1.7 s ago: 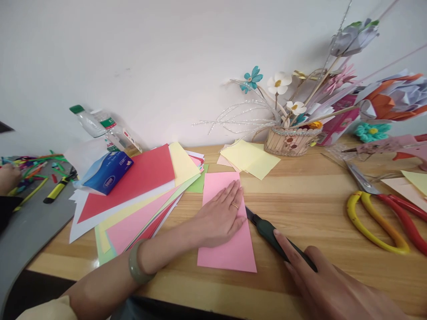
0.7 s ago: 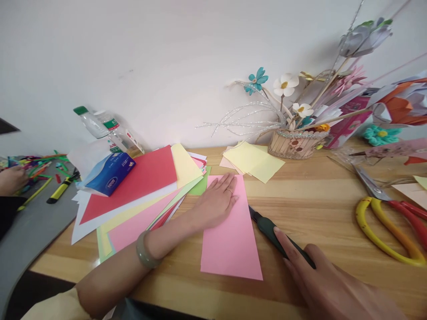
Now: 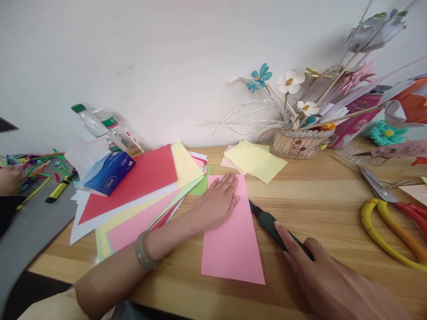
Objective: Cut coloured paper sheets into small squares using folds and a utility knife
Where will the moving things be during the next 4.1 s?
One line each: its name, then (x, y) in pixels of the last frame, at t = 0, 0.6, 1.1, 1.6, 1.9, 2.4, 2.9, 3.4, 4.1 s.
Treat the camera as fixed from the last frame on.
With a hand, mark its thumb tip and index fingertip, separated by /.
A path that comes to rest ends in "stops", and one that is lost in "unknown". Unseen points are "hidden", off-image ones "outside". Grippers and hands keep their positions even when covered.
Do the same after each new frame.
dark green utility knife: (279, 232) (282, 232) (284, 237) (286, 243) (284, 239) (284, 238) (283, 236) (283, 230) (282, 222)
pink paper sheet: (232, 230) (232, 230) (231, 230) (225, 239) (225, 239) (225, 239) (225, 240) (225, 240) hidden
left hand: (239, 196)/(237, 178) (239, 196)/(238, 178) (239, 196)/(238, 179) (243, 203)/(247, 187) (244, 205)/(247, 187) (243, 206)/(247, 187) (243, 205)/(254, 194) (242, 205)/(253, 191) unknown

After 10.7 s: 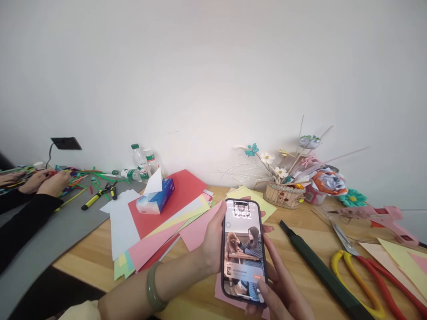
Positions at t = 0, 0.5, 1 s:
black smartphone: (244, 252) (259, 254) (269, 212)
left hand: (226, 200)/(260, 212) (244, 206)/(262, 219) (253, 206)/(255, 204)

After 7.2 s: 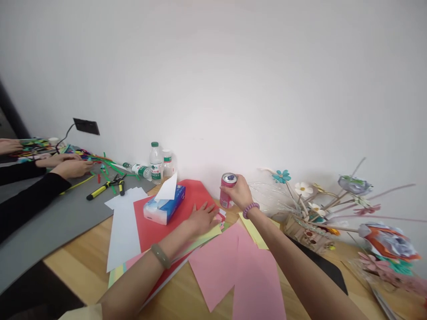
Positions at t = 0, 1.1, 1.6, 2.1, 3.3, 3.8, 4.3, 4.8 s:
pink paper sheet: (257, 284) hidden outside outside outside (298, 279) (286, 282) (289, 291)
left hand: (221, 220)/(220, 209) (229, 242)/(234, 241) outside outside (268, 294)/(262, 286) (266, 252)/(258, 309) unknown

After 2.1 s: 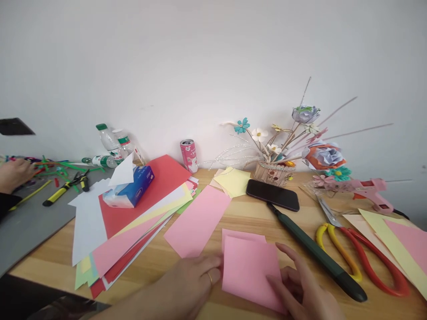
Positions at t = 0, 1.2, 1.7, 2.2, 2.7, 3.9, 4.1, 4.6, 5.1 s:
pink paper sheet: (250, 269) (246, 250) (251, 208) (241, 214) (243, 219) (244, 222) (243, 223) (243, 221) (241, 217)
left hand: (210, 285)/(225, 283) (234, 228)/(229, 224) (227, 196)/(223, 241) unknown
right hand: (270, 271)/(269, 250) (256, 228)/(258, 212) (263, 204)/(258, 209) (249, 213)/(247, 211) (250, 209)/(251, 203) (254, 205)/(251, 207) (254, 205)/(251, 207) (257, 205)/(256, 208) (261, 204)/(258, 201)

